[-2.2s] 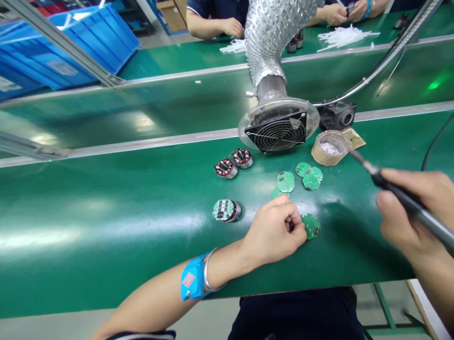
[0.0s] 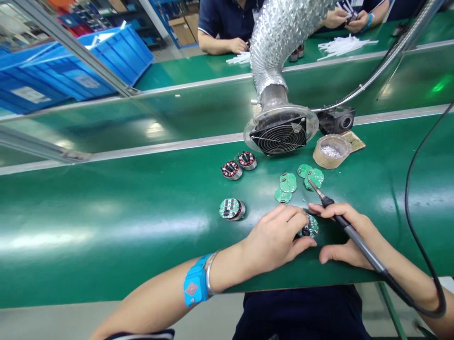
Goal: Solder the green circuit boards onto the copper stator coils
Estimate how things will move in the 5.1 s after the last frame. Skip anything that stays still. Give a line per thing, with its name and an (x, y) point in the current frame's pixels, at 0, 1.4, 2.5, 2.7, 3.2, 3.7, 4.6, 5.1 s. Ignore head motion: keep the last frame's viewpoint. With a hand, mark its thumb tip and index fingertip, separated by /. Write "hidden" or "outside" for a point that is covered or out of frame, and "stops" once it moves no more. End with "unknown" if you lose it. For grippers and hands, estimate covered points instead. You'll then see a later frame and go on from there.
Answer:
soldering iron: (348, 229) (327, 251) (332, 249) (334, 245) (331, 246) (353, 236) (342, 228) (342, 231)
stator coil with green circuit board: (309, 227) (301, 230) (295, 228) (293, 228) (292, 229) (236, 244) (232, 210) (227, 105)
stator coil with green circuit board: (231, 210) (231, 210) (231, 210) (231, 210) (231, 210) (231, 210) (224, 213) (217, 109)
left hand: (317, 244)/(310, 225) (303, 240)/(300, 212) (292, 243)/(295, 223) (299, 229)/(300, 217) (303, 247)/(302, 214) (255, 209)/(286, 206) (241, 222)/(237, 203) (236, 116)/(230, 108)
right hand: (313, 254)/(320, 217) (307, 241)/(313, 218) (307, 239)/(317, 217) (304, 238)/(319, 216) (308, 241)/(315, 218) (328, 236)/(336, 221) (322, 233)/(326, 219) unknown

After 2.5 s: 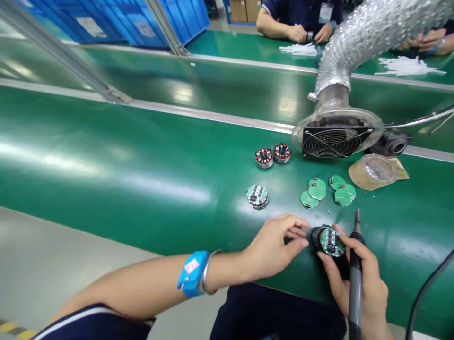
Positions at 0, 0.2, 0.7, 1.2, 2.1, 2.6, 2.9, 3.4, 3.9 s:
soldering iron: (355, 274) (358, 271) (354, 270) (381, 269) (364, 256) (365, 259) (366, 261) (367, 264) (377, 266)
stator coil with green circuit board: (330, 241) (328, 240) (331, 242) (346, 251) (271, 201) (280, 93) stops
stator coil with green circuit board: (258, 196) (258, 196) (258, 196) (258, 196) (254, 199) (267, 94) (261, 93) stops
copper stator coil: (282, 153) (282, 153) (282, 153) (282, 153) (282, 153) (282, 153) (282, 153) (294, 207) (294, 208)
round green circuit board: (309, 198) (309, 198) (309, 198) (309, 198) (309, 198) (309, 198) (309, 198) (309, 198) (341, 230)
round green circuit board: (317, 188) (317, 188) (317, 188) (317, 188) (317, 188) (317, 188) (317, 188) (317, 188) (338, 221)
left hand: (311, 252)/(318, 233) (322, 240)/(324, 229) (324, 261)/(329, 227) (299, 208)/(325, 215) (261, 212)/(261, 193) (280, 107)/(275, 97) (275, 124)/(272, 118) (296, 224)/(298, 197) (327, 254)/(336, 232)
right hand: (326, 253)/(343, 235) (323, 252)/(345, 235) (326, 256)/(341, 236) (351, 258)/(363, 246) (341, 252)/(347, 240) unknown

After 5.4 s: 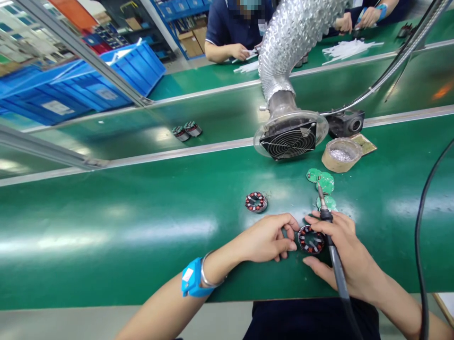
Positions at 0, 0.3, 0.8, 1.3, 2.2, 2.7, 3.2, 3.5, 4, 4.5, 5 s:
soldering iron: (335, 253) (336, 252) (367, 235) (375, 240) (338, 256) (348, 252) (349, 259) (388, 273) (388, 323) stops
round green circuit board: hidden hidden (325, 222) (329, 223) (315, 241) (318, 238) stops
left hand: (297, 248)/(298, 235) (297, 236)/(300, 240) (309, 241)/(299, 228) (304, 236)/(298, 243) (301, 228)/(297, 228) (310, 242)/(315, 241) (311, 245)/(309, 244) (309, 243)/(308, 245) (308, 242)/(307, 245) stops
right hand: (314, 251)/(310, 229) (315, 252)/(312, 231) (341, 240)/(334, 216) (342, 231)/(333, 216) (337, 255)/(305, 240) (327, 249)/(316, 227) (325, 240)/(318, 238) (358, 256)/(345, 235) (374, 305)/(356, 289) (372, 307)/(355, 285) (375, 307)/(357, 289)

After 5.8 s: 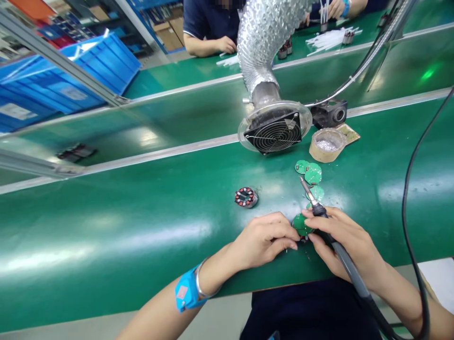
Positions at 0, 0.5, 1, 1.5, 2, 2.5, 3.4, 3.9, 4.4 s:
soldering iron: (336, 246) (336, 249) (334, 249) (382, 282) (375, 300) (377, 305) (345, 244) (335, 241) (363, 240)
left hand: (298, 245)/(300, 245) (307, 242)/(301, 246) (301, 238)/(297, 242) (301, 240)/(305, 241) (302, 242)/(305, 243) (301, 245)/(304, 244) (306, 235)/(304, 239) (304, 232)/(300, 236) (297, 230)/(298, 235)
right hand: (319, 234)/(305, 225) (314, 233)/(301, 232) (316, 233)/(303, 235) (366, 272)/(347, 249) (364, 287)/(346, 275) (368, 292)/(351, 283) (320, 233)/(305, 220) (314, 224)/(302, 216) (340, 232)/(329, 208)

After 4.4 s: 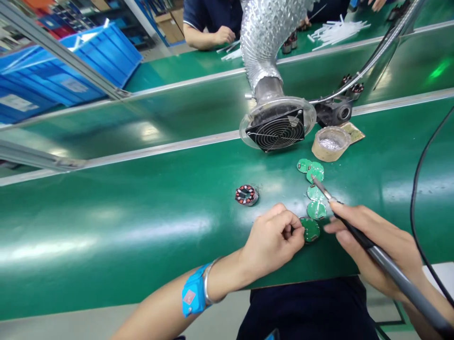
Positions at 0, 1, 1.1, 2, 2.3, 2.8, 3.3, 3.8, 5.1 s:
soldering iron: (365, 243) (382, 263) (383, 263) (347, 243) (342, 246) (343, 257) (341, 256) (344, 246) (333, 261)
copper stator coil: (308, 233) hidden hidden (303, 234) (296, 232) (300, 230) (299, 231) (303, 233) (309, 238)
left hand: (297, 230)/(298, 235) (299, 226)/(300, 234) (299, 227)/(300, 234) (307, 252)/(298, 224) (305, 242)/(299, 227) (298, 241)/(302, 224) (300, 245)/(303, 224) (300, 254)/(314, 235) (317, 252)/(317, 227)
right hand: (342, 234)/(331, 209) (362, 255)/(345, 252) (369, 260)/(349, 255) (324, 241)/(317, 244) (315, 229)/(301, 237) (325, 244)/(306, 237) (316, 241)/(308, 233) (312, 243)/(311, 221) (314, 244)/(316, 230)

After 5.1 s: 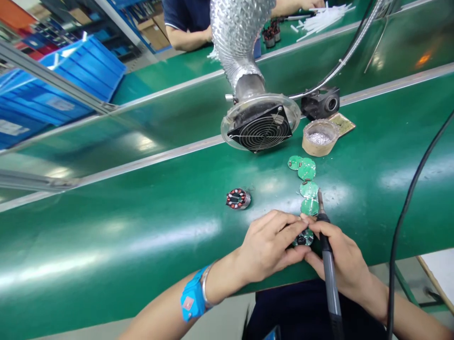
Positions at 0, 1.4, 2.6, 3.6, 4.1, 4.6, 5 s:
soldering iron: (328, 260) (330, 256) (331, 254) (317, 208) (319, 213) (355, 205) (345, 219)
copper stator coil: (303, 238) (300, 234) (292, 243) stops
copper stator coil: (238, 199) (238, 199) (238, 199) (295, 202) (296, 205) stops
round green circuit board: (304, 235) (301, 232) (292, 242) stops
round green circuit board: (309, 207) (309, 207) (309, 207) hidden hidden (319, 210) (325, 205)
left hand: (311, 252)/(310, 226) (284, 223)/(294, 223) (252, 236)/(253, 213) (288, 208)/(283, 209) (283, 202)/(276, 206) (267, 191)/(262, 199) (293, 228)/(287, 206)
right hand: (309, 243)/(309, 229) (304, 245)/(312, 228) (304, 253)/(309, 238) (299, 209)/(295, 192) (304, 213)/(295, 198) (322, 207)/(319, 191) (323, 211)/(325, 194)

